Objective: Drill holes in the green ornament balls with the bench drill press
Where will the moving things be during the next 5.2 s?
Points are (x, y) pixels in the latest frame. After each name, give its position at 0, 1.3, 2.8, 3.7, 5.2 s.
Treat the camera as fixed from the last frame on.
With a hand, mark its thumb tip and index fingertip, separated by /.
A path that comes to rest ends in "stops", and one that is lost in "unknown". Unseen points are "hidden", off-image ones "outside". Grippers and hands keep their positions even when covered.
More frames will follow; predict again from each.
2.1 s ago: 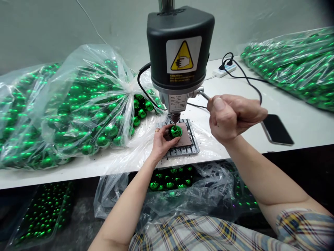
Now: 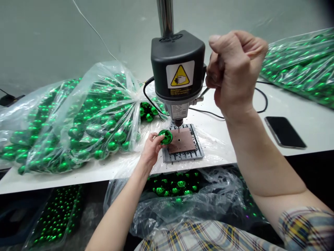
drill press feed lever: (204, 93) (205, 92) (205, 93) (206, 92) (205, 105)
green ornament ball: (165, 137) (186, 130) (161, 140) (182, 137) (180, 137)
left hand: (164, 135)/(161, 132) (173, 138)/(169, 129) (158, 136)/(157, 136) (185, 142)/(179, 130) (185, 141)/(178, 130)
right hand: (211, 42)/(223, 68) (212, 38)/(224, 67) (211, 38)/(225, 70) (208, 34)/(225, 68) (208, 118)/(226, 133)

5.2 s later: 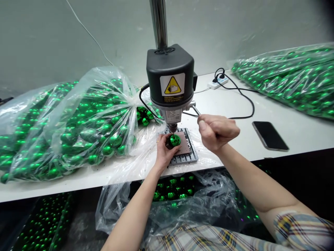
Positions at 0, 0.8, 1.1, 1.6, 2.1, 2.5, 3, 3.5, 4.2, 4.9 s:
drill press feed lever: (196, 111) (194, 98) (194, 98) (194, 100) (196, 99) (195, 100) (195, 106) (196, 111) (196, 93) (198, 91)
green ornament ball: (174, 141) (157, 191) hidden hidden hidden hidden hidden hidden hidden hidden
green ornament ball: hidden hidden (143, 123) (156, 141) (169, 138) (174, 141) (174, 141) (175, 140) (170, 149) (165, 199)
left hand: (180, 145)/(173, 134) (149, 126)/(150, 118) (150, 122)/(146, 118) (159, 139)/(156, 133) (174, 140)/(165, 134) (179, 145)/(172, 135) (179, 146)/(172, 135) (179, 146)/(172, 135) (177, 154)/(172, 146) (150, 127)/(151, 121)
right hand: (199, 123)/(215, 137) (198, 64)/(209, 86) (196, 56)/(211, 86) (199, 62)/(213, 84) (196, 56)/(213, 83) (199, 55)/(213, 83) (203, 97)/(215, 120) (199, 125)/(215, 138) (191, 57)/(204, 62) (195, 53)/(205, 62)

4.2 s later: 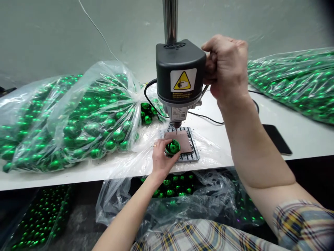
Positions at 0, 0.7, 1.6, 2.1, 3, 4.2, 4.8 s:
drill press feed lever: (204, 91) (206, 89) (204, 92) (204, 92) (204, 97) (203, 110) (204, 97)
green ornament ball: (173, 147) (165, 197) stops
green ornament ball: hidden hidden (156, 135) (175, 134) (179, 139) (178, 139) (170, 147)
left hand: (180, 152)/(175, 144) (153, 125)/(154, 118) (153, 130)/(157, 132) (176, 139)/(170, 130) (181, 144)/(175, 132) (182, 145)/(175, 133) (175, 154)/(170, 145)
right hand: (202, 54)/(217, 59) (207, 49)/(218, 59) (204, 51)/(215, 60) (205, 47)/(216, 58) (210, 54)/(226, 75) (210, 121)/(223, 136) (209, 45)/(223, 77)

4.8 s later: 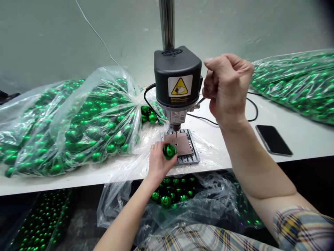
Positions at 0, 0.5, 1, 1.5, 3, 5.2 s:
drill press feed lever: (201, 101) (201, 101) (200, 101) (200, 101) (201, 114) hidden
green ornament ball: (169, 151) (163, 210) (163, 210) (163, 210) hidden hidden
green ornament ball: hidden hidden (156, 133) (170, 139) (177, 141) (171, 205)
left hand: (175, 156)/(170, 147) (149, 127)/(153, 123) (153, 129)/(154, 127) (174, 141)/(168, 133) (182, 147)/(176, 136) (167, 168)/(165, 162)
right hand: (204, 53)/(218, 82) (203, 59)/(217, 85) (204, 48)/(219, 85) (206, 59)/(220, 84) (204, 122)/(221, 136) unknown

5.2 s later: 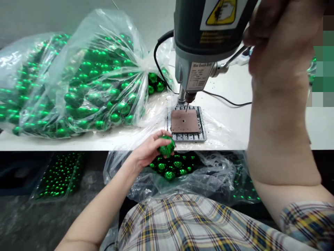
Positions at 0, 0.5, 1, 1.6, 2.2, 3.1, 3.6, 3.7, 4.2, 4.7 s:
drill press feed lever: hidden (240, 50) (247, 48) (242, 50) (242, 45) (238, 45) (238, 46) (238, 46) (239, 45) (239, 48)
green ornament ball: (166, 145) (165, 124) (157, 123) (164, 123) (169, 114) (177, 112) (182, 112) (183, 113) stops
left hand: (172, 140)/(169, 134) (168, 113)/(169, 113) (152, 116)/(158, 115) (159, 118)/(159, 115) (167, 110)/(166, 108) (180, 113)/(173, 105) (185, 117)/(178, 106) (187, 119)/(180, 107) (189, 122)/(183, 110) (189, 120)/(183, 111)

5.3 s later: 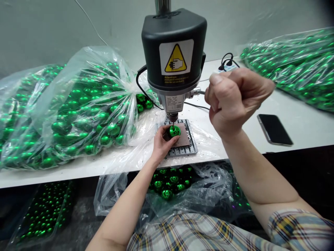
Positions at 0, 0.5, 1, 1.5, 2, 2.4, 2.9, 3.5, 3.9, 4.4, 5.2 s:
drill press feed lever: (200, 93) (201, 98) (202, 83) (201, 86) (200, 92) (200, 96) (201, 82) (202, 80) (201, 81) (204, 82) (201, 86)
green ornament ball: (174, 132) (173, 131) (173, 132) (172, 132) (172, 132) (173, 132) (165, 177) (173, 187) (173, 187) (173, 187) hidden
green ornament ball: hidden hidden hidden hidden hidden hidden hidden (146, 106) (150, 126) (166, 130) (174, 132)
left hand: (180, 136)/(172, 127) (179, 136)/(172, 127) (179, 136)/(172, 127) (179, 136)/(172, 127) (180, 136)/(172, 127) (180, 136)/(172, 127) (172, 161)/(169, 155) (148, 112)/(148, 106) (146, 118)/(150, 122) (171, 133)/(162, 125) (179, 138)/(171, 126)
right hand: (213, 75)/(231, 105) (208, 114)/(222, 131) (211, 26)/(229, 43) (215, 35)/(231, 61) unknown

